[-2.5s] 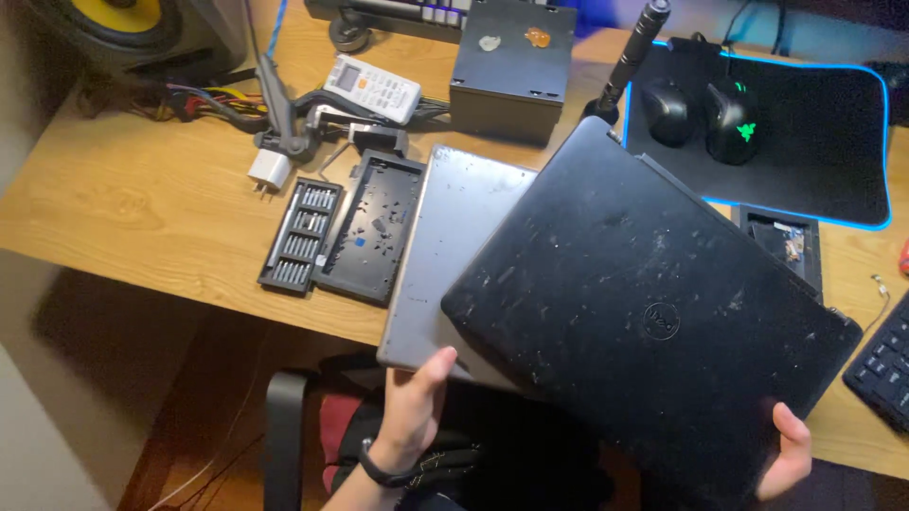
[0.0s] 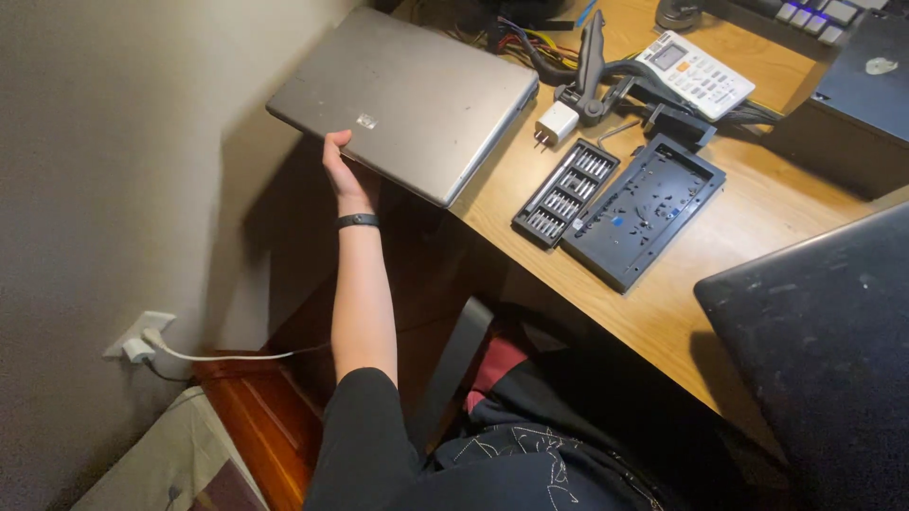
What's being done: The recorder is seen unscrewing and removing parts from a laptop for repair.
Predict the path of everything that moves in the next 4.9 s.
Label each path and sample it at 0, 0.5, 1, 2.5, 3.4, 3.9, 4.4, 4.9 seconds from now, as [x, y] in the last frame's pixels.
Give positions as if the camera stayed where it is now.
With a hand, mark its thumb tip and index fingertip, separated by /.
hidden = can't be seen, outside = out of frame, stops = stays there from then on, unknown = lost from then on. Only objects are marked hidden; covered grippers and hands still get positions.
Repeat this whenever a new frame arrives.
black Dell laptop: hidden [840, 379] [781, 357] [813, 336] [815, 352] [815, 352] [815, 352] [822, 350]
silver HP laptop: [403, 105] [388, 95] [370, 112] [446, 137] stops
left hand: [341, 131]/[357, 125] [325, 101]/[334, 125] [312, 133]/[326, 140] [635, 339]/[637, 313] [718, 420]/[790, 380] [720, 420]/[793, 382] [718, 459]/[764, 457] [709, 447]/[756, 443]

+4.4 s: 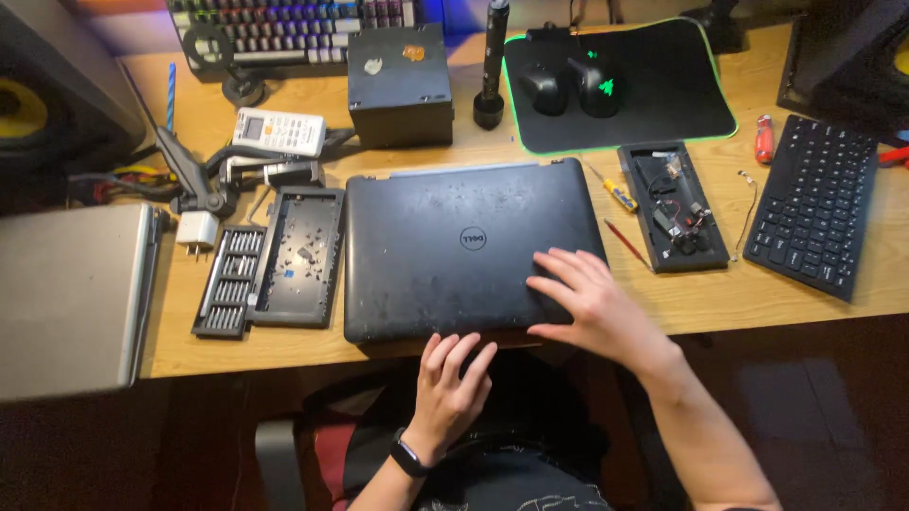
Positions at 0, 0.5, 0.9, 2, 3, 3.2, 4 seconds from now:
black Dell laptop: [474, 251] [478, 244] [481, 242] [487, 242] [468, 188] [470, 184] [469, 178]
left hand: [481, 367]/[492, 344] [477, 362]/[487, 338] [478, 362]/[486, 338] [481, 358]/[487, 324] [479, 350]/[483, 320] [478, 349]/[485, 319] [470, 342]/[477, 312]
right hand: [535, 328]/[533, 280] [539, 321]/[549, 288] [542, 321]/[543, 293] [552, 310]/[557, 282] outside outside outside

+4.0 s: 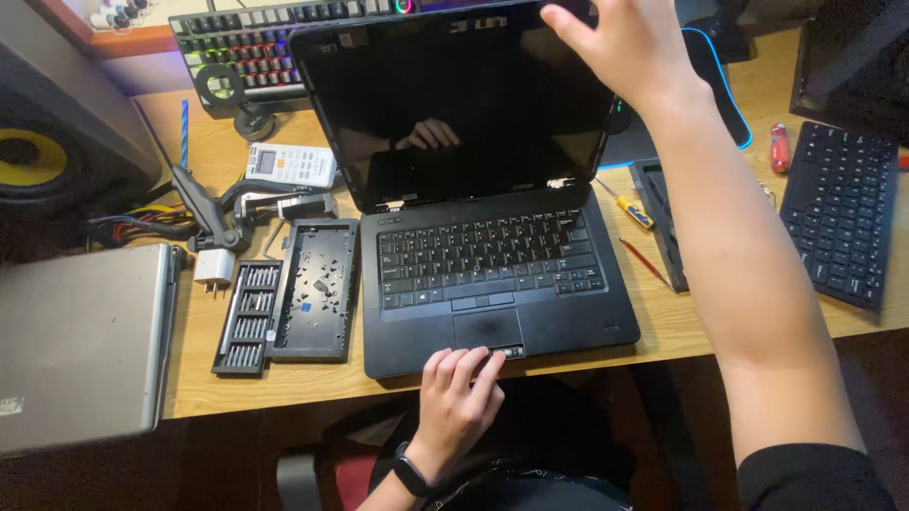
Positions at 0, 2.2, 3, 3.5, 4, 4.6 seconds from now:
left hand: [490, 380]/[497, 350] [496, 427]/[509, 419] [547, 503]/[563, 487] [531, 324]/[539, 299] [585, 362]/[607, 317] [585, 371]/[609, 317]
right hand: [565, 28]/[580, 1] [655, 455]/[660, 451] [700, 336]/[693, 329] [639, 270]/[645, 266] [627, 267]/[622, 248] [626, 256]/[621, 242]

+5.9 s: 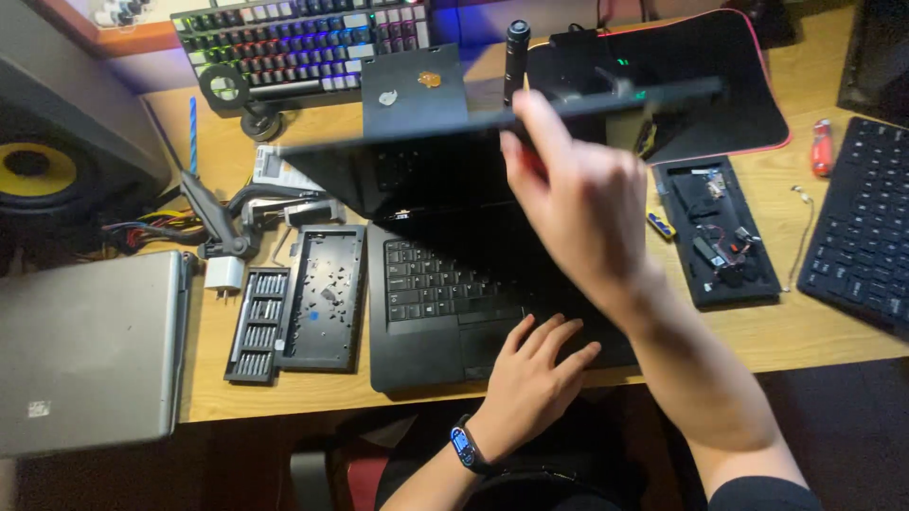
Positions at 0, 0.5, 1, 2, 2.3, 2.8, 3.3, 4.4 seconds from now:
black Dell laptop: [497, 255] [512, 272] [504, 275] [504, 275] [511, 273] [623, 292] [508, 294] [491, 279]
left hand: [580, 379]/[599, 344] [516, 386]/[523, 364] [520, 378]/[521, 338] [509, 372]/[517, 322] [507, 361]/[518, 312] [618, 400]/[589, 343] [560, 388]/[530, 355] [485, 372]/[504, 374]
right hand: [505, 141]/[519, 103] [557, 376]/[535, 338] [630, 317]/[633, 288] [635, 323]/[656, 303] [660, 335]/[652, 310] [778, 339]/[837, 292] [445, 435]/[443, 370] [621, 327]/[618, 290]

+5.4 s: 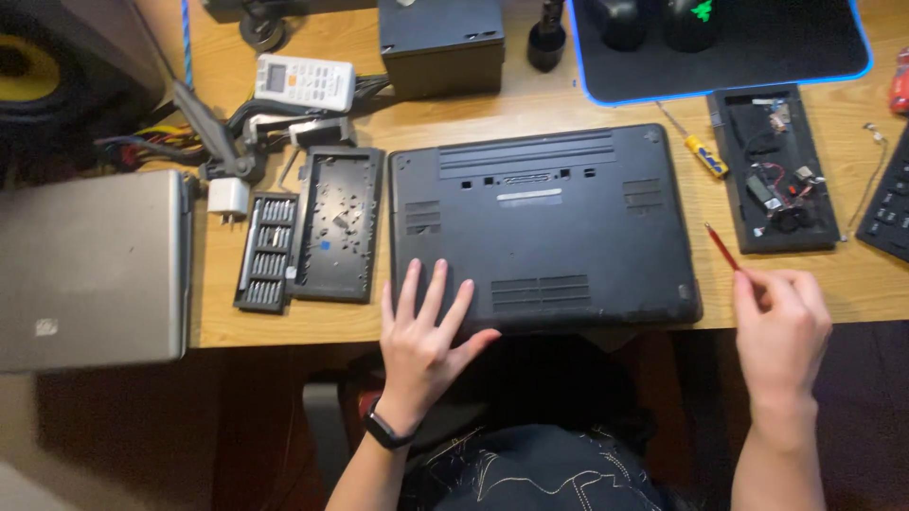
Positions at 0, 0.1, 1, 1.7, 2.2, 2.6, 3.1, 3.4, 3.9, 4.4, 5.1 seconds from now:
black screwdriver bit case: [267, 253] [267, 253] [267, 253] [267, 253] [267, 253] [267, 253] [265, 251] [268, 247] [223, 256] [510, 320] [577, 344]
silver precision screwdriver: [247, 255] [247, 255] [247, 255] hidden hidden hidden hidden hidden hidden hidden [547, 333]
left hand: [489, 330]/[467, 282] [497, 341]/[471, 282] [488, 336]/[474, 283] [278, 281]/[267, 266] [248, 222]/[243, 209] [257, 217]/[257, 205] [267, 219]/[249, 220] [291, 238]/[245, 218] [209, 237]/[203, 230] [483, 270]/[512, 264] [562, 331]/[560, 276]
right hand: [740, 282]/[748, 279] [739, 275]/[746, 273] [713, 201]/[720, 195] [702, 266]/[699, 262] [660, 263]/[658, 260] [641, 266]/[639, 259] [637, 269]/[635, 259] [642, 267]/[640, 257] [644, 264]/[643, 255] [641, 266]/[640, 255] [558, 317]/[566, 288]

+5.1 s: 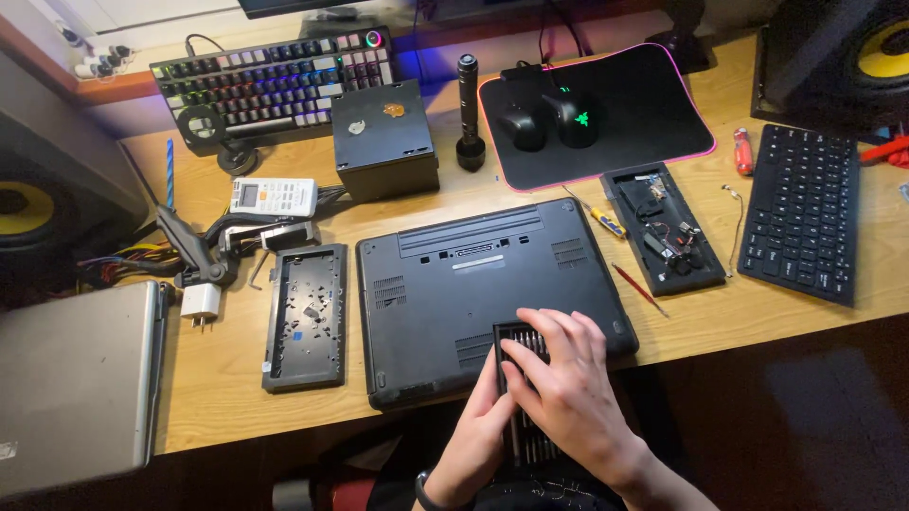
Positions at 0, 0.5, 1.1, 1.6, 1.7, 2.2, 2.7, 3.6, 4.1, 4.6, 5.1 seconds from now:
black screwdriver bit case: [531, 395] [499, 396] [242, 385] [241, 365] [250, 364] [251, 353] stops
silver precision screwdriver: [507, 390] [511, 395] [602, 355] [564, 384] [556, 390] [512, 423] [518, 422] [534, 300] [510, 298] [488, 303] [485, 307]
left hand: [517, 385]/[511, 336] [517, 414]/[502, 349] [238, 365]/[232, 341] [238, 354]/[213, 339] [249, 355]/[225, 336] [498, 435]/[495, 417] [493, 424]/[487, 418] [505, 392]/[488, 352] stops
right hand: [506, 369]/[508, 342] [517, 374]/[521, 361] [601, 341]/[596, 331] [594, 344]/[590, 335] [597, 342]/[592, 334] [523, 427]/[511, 412] [524, 419]/[523, 427] [525, 299]/[528, 297] [498, 303]/[505, 294] [476, 308]/[510, 288] [484, 306]/[493, 287]

